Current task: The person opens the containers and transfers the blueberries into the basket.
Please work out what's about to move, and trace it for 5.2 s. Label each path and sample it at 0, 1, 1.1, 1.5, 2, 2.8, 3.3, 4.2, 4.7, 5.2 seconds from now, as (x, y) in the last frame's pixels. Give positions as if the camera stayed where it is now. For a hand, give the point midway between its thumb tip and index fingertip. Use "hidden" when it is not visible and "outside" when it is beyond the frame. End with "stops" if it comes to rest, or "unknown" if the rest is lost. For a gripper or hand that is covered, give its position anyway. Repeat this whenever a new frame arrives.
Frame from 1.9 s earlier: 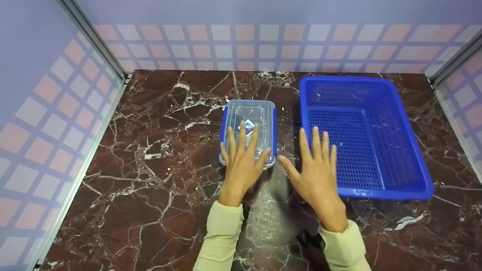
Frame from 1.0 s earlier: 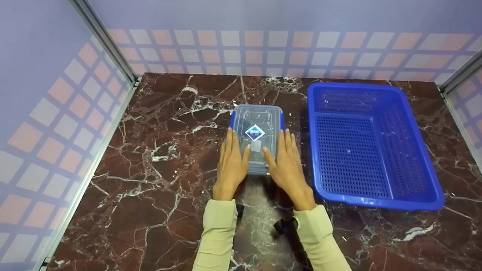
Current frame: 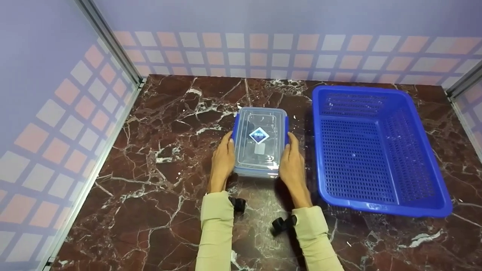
clear plastic lid with diamond label: (261, 139) (260, 139) (261, 139) (260, 139) (260, 139) (257, 135) (234, 132) (195, 147) (196, 152) (199, 154)
left hand: (229, 132) (226, 142) (226, 142) (226, 139) (234, 137) (231, 134) (209, 133) (169, 148) (170, 153) (174, 154)
right hand: (286, 134) (290, 138) (292, 139) (290, 141) (283, 139) (278, 136) (254, 136) (208, 155) (207, 161) (210, 162)

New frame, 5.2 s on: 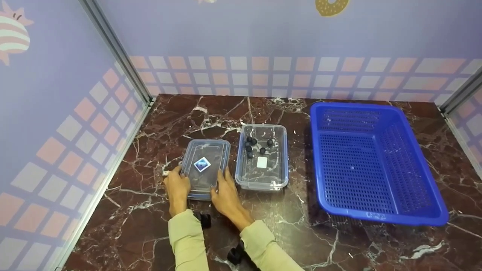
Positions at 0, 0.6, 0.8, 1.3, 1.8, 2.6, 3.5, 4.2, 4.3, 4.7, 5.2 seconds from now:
blueberry: (249, 155) (249, 155) (249, 155) (249, 155) (249, 155) (249, 155) (249, 153) (249, 143) (250, 140) (255, 134) (269, 123)
left hand: (180, 167) (180, 170) (180, 169) (180, 165) (219, 152) (236, 160) stops
right hand: (214, 174) (214, 177) (214, 177) (205, 161) (238, 141) (247, 145) (247, 148) (247, 137) (248, 135) (254, 126) (269, 118)

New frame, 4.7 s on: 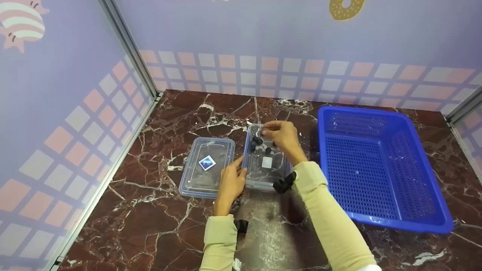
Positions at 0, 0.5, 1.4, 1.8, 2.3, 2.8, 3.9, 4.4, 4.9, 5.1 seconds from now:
blueberry: (262, 133) (278, 124) (318, 115) (333, 119) (338, 135) (338, 149) (328, 149) stops
right hand: (261, 126) (277, 118) (318, 109) (333, 112) (338, 129) (335, 143) (334, 116) (307, 106) (283, 118) (273, 125)

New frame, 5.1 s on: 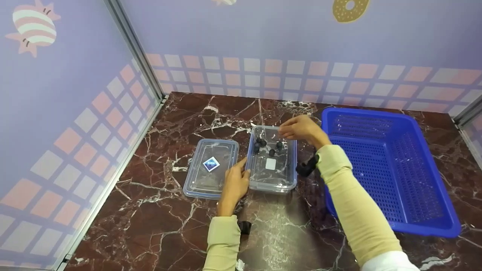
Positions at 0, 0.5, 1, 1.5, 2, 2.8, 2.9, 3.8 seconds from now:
blueberry: (272, 152) (272, 152) (271, 152) (271, 151) (270, 139) (316, 118) (323, 119) (345, 149)
right hand: (277, 127) (269, 139) (267, 146) (269, 147) (268, 134) (315, 113) (322, 113) (342, 142)

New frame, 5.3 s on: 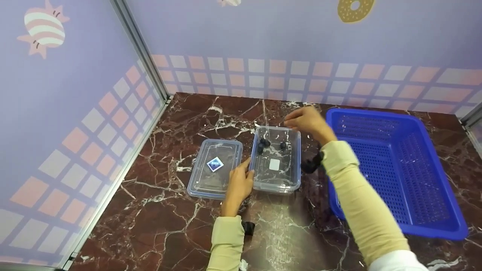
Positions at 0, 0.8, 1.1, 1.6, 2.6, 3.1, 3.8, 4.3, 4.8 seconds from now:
blueberry: (260, 151) (262, 150) (262, 151) (260, 153) (325, 117) (348, 143) (343, 149) stops
right hand: (283, 120) (261, 147) (259, 150) (259, 151) (324, 113) (343, 140) (342, 145) (332, 113) (293, 122)

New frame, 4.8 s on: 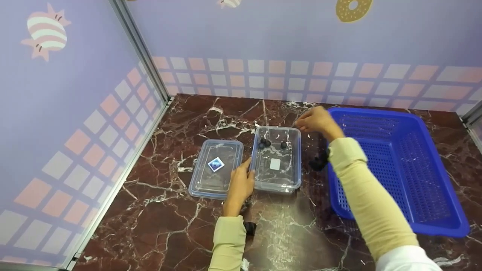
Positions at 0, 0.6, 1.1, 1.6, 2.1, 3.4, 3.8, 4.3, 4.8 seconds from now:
blueberry: (284, 145) (284, 145) (281, 145) (278, 140) (299, 121) (351, 148) (348, 140) (348, 140) hidden
right hand: (293, 121) (280, 133) (279, 134) (277, 131) (296, 120) (349, 143) (349, 142) (333, 115) (296, 115)

